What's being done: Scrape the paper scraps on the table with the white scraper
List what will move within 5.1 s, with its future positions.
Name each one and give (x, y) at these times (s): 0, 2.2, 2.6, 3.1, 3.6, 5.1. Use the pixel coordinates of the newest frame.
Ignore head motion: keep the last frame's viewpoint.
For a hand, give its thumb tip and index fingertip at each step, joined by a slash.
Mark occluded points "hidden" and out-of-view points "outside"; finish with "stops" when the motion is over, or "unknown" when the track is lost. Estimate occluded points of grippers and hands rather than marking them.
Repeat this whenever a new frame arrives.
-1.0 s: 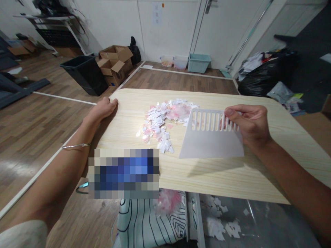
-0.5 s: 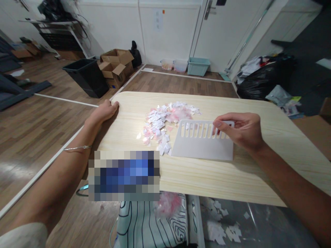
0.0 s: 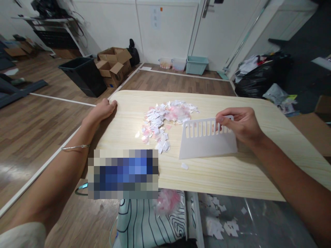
white slotted scraper: (208, 138) (193, 147) (217, 147) (210, 146) (226, 167) (207, 132)
right hand: (211, 118)/(215, 122) (200, 131)/(191, 128) (213, 128)/(207, 127) (208, 129)/(203, 127) (217, 144)/(211, 145) (209, 115)/(214, 113)

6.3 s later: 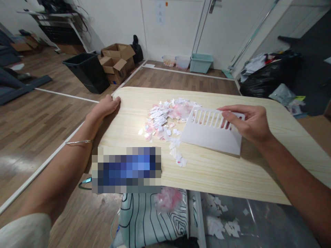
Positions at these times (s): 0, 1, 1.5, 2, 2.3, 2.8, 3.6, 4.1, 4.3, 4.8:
white slotted scraper: (214, 132) (223, 151) (224, 149) (226, 147) (229, 152) (223, 142) (222, 131) (220, 133) (220, 135) (222, 135)
right hand: (218, 113)/(216, 113) (217, 127)/(215, 128) (219, 126)/(218, 126) (220, 125)/(220, 125) (222, 130)/(220, 130) (219, 122)/(219, 122) (227, 111)/(224, 113) (225, 115)/(222, 114) (224, 118)/(221, 117) (226, 115)/(222, 114)

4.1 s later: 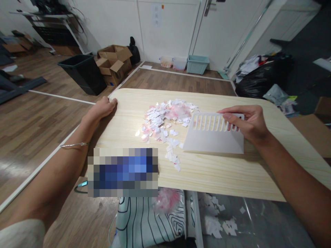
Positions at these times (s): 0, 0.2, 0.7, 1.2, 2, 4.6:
white slotted scraper: (215, 133) (215, 135) (217, 135) (221, 139) (216, 138) (229, 158)
right hand: (220, 115)/(217, 114) (219, 118)/(216, 117) (221, 116)/(217, 115) (221, 118)/(220, 118) (216, 119)/(215, 119) (222, 132)/(218, 133)

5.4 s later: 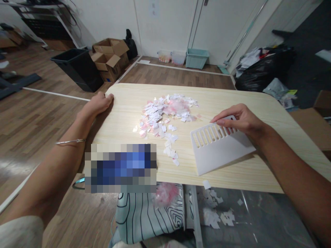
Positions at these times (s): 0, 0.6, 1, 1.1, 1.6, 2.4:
white slotted scraper: (220, 145) (212, 144) (217, 143) (221, 143) (212, 145) (214, 141)
right hand: (214, 124)/(213, 124) (207, 123)/(207, 124) (213, 119)/(212, 121) (215, 120)/(214, 121) (208, 121)/(207, 123) (209, 119)/(209, 121)

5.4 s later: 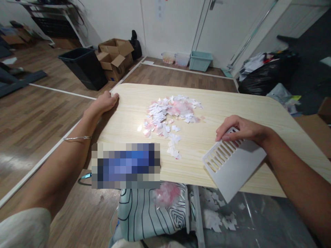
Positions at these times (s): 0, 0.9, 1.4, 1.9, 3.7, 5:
white slotted scraper: (234, 163) (210, 136) (217, 141) (217, 133) (215, 132) (220, 155)
right hand: (220, 140)/(217, 142) (209, 117)/(209, 118) (212, 121)/(212, 121) (216, 114)/(216, 114) (215, 114)/(215, 114) (213, 131)/(211, 131)

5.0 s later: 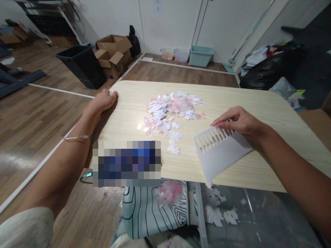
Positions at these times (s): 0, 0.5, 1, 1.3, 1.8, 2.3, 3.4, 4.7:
white slotted scraper: (221, 152) (210, 133) (215, 133) (213, 133) (213, 130) (224, 133) (229, 138) (232, 141)
right hand: (214, 128)/(213, 127) (212, 112)/(210, 112) (214, 111)/(213, 112) (215, 110)/(216, 110) (215, 107)/(214, 111) (221, 108)/(220, 110) (223, 115)/(221, 116) (226, 115)/(224, 115)

